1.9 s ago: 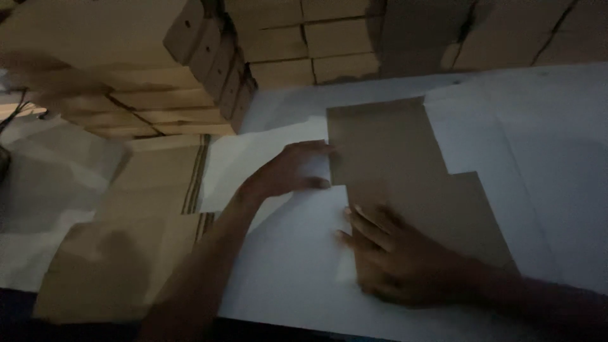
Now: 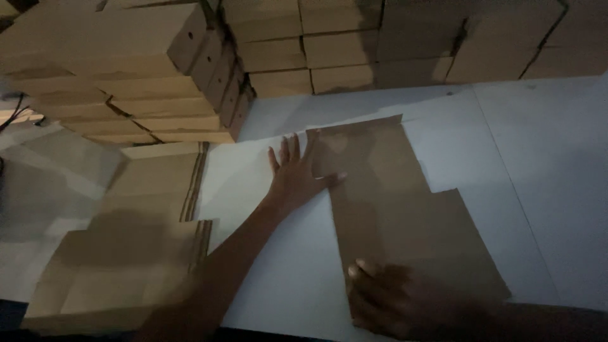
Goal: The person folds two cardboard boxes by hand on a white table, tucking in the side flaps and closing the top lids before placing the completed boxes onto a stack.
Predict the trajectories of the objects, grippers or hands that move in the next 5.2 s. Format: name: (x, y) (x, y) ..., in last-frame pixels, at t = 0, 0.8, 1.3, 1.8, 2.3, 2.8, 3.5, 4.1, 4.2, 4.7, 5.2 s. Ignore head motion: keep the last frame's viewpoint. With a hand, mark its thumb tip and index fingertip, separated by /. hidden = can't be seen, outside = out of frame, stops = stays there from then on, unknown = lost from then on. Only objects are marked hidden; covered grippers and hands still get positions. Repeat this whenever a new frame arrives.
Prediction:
brown cardboard folding box: (394, 217) (387, 221) (393, 221) (391, 224) (394, 226) (391, 227) (393, 223) (383, 222) (384, 221) (392, 220) (415, 223)
left hand: (344, 178)/(318, 130) (296, 129)/(290, 124) (302, 143)/(282, 117) (326, 158)/(317, 137) (339, 204)/(348, 152) (345, 190)/(346, 152) (334, 167)/(302, 116) (339, 153)/(320, 132) (354, 150)/(326, 129) (367, 146)/(345, 127) (361, 141)/(347, 131)

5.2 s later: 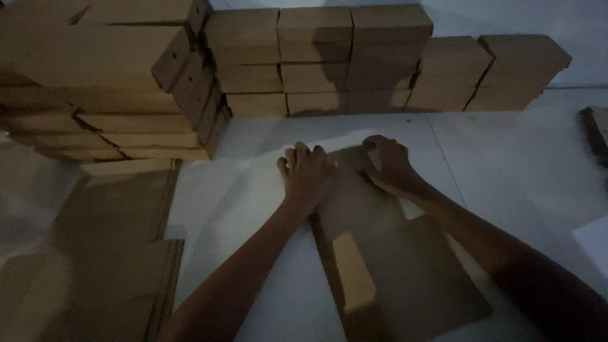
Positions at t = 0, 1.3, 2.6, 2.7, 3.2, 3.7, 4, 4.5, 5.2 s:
brown cardboard folding box: (385, 242) (379, 251) (384, 252) (385, 252) (381, 249) (382, 250) (383, 249) (376, 244) (367, 244)
left hand: (336, 165)/(323, 156) (340, 171)/(341, 159) (351, 174)/(350, 164) (351, 175)/(349, 164) (340, 173)/(339, 161) (349, 187)/(351, 173) (357, 192)/(355, 178) (357, 193)/(362, 170) (358, 191)/(363, 185)
right hand: (363, 163)/(364, 142) (357, 166)/(353, 143) (360, 183)/(350, 145) (364, 196)/(353, 149) (365, 179)/(378, 183) (365, 192)/(364, 191) (380, 199)/(394, 202) (413, 210)/(422, 207) (380, 221)/(394, 211)

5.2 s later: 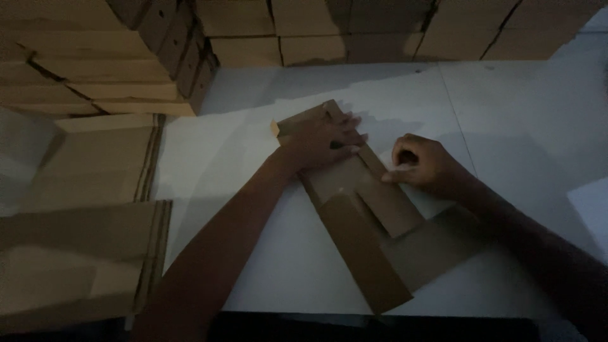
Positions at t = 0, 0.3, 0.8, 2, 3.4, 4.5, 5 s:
brown cardboard folding box: (366, 204) (367, 205) (361, 197) (349, 190) (350, 173) (391, 146) (393, 144)
left hand: (358, 148)/(364, 142) (356, 148)/(364, 140) (342, 142)/(352, 133) (342, 133)/(345, 125) (347, 221)/(369, 177) (320, 183)/(335, 143) (322, 218)/(354, 158)
right hand: (381, 180)/(396, 170) (402, 195)/(406, 183) (420, 217)/(426, 190) (406, 200)/(395, 193) (402, 172)/(400, 157) (446, 136)/(439, 137) (450, 128)/(443, 134)

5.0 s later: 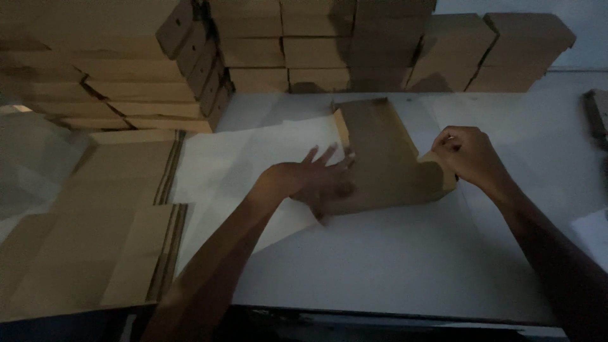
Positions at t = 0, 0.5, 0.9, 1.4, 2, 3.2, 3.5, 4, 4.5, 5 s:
brown cardboard folding box: (388, 161) (389, 164) (387, 168) (385, 164) (377, 162) (383, 147) (389, 145) (393, 155) (391, 163) (388, 163)
left hand: (321, 228)/(353, 175) (352, 198)/(336, 194) (367, 197)/(355, 200) (354, 197)/(346, 191) (360, 188)/(339, 184) (351, 146)/(335, 127) (340, 139)/(346, 127) (363, 140)/(362, 120) (348, 134)/(355, 107) (343, 127)/(355, 112)
right hand: (437, 149)/(432, 154) (443, 146)/(436, 152) (436, 148)/(432, 153) (439, 148)/(432, 155) (410, 167)/(407, 139) (405, 157)/(400, 139) (419, 153)/(413, 135) (433, 139)/(440, 120) (451, 133)/(471, 109) (442, 134)/(455, 108)

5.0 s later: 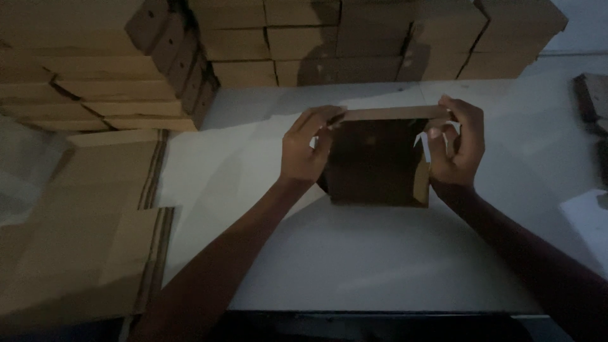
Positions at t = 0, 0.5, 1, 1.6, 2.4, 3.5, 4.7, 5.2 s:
brown cardboard folding box: (378, 158) (378, 162) (383, 165) (379, 166) (406, 171) (414, 170) (403, 163) (373, 150)
left hand: (331, 122)/(343, 106) (324, 114)/(335, 105) (343, 129)/(353, 111) (325, 117)/(322, 131) (376, 168)/(351, 126) (341, 253)/(368, 162) (366, 188)/(358, 120) (344, 158)/(333, 110)
right hand: (432, 125)/(445, 98) (440, 119)/(440, 99) (438, 119)/(437, 100) (433, 118)/(442, 102) (460, 113)/(471, 102) (479, 110)/(485, 101) (461, 121)/(471, 108) (430, 132)/(440, 114)

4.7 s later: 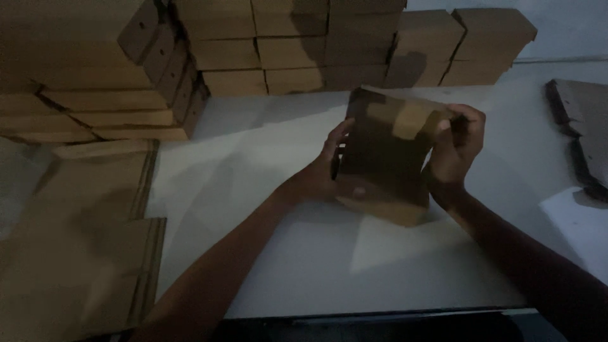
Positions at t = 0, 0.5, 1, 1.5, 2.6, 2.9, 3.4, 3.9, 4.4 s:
brown cardboard folding box: (389, 160) (361, 148) (365, 146) (372, 147) (366, 144) (356, 139) (360, 144) (354, 143) (356, 141)
left hand: (355, 185)/(346, 120) (334, 156)/(322, 111) (347, 169)/(323, 105) (356, 179)/(338, 112) (352, 173)/(338, 117) (346, 173)/(320, 106) (344, 167)/(321, 114) (342, 164)/(323, 120) (344, 162)/(322, 113)
right hand: (442, 118)/(450, 106) (413, 130)/(422, 112) (393, 139)/(408, 108) (417, 111)/(414, 138) (404, 115)/(411, 135) (398, 148)/(390, 115) (408, 128)/(406, 118) (405, 147)/(391, 130) (395, 145)/(390, 118)

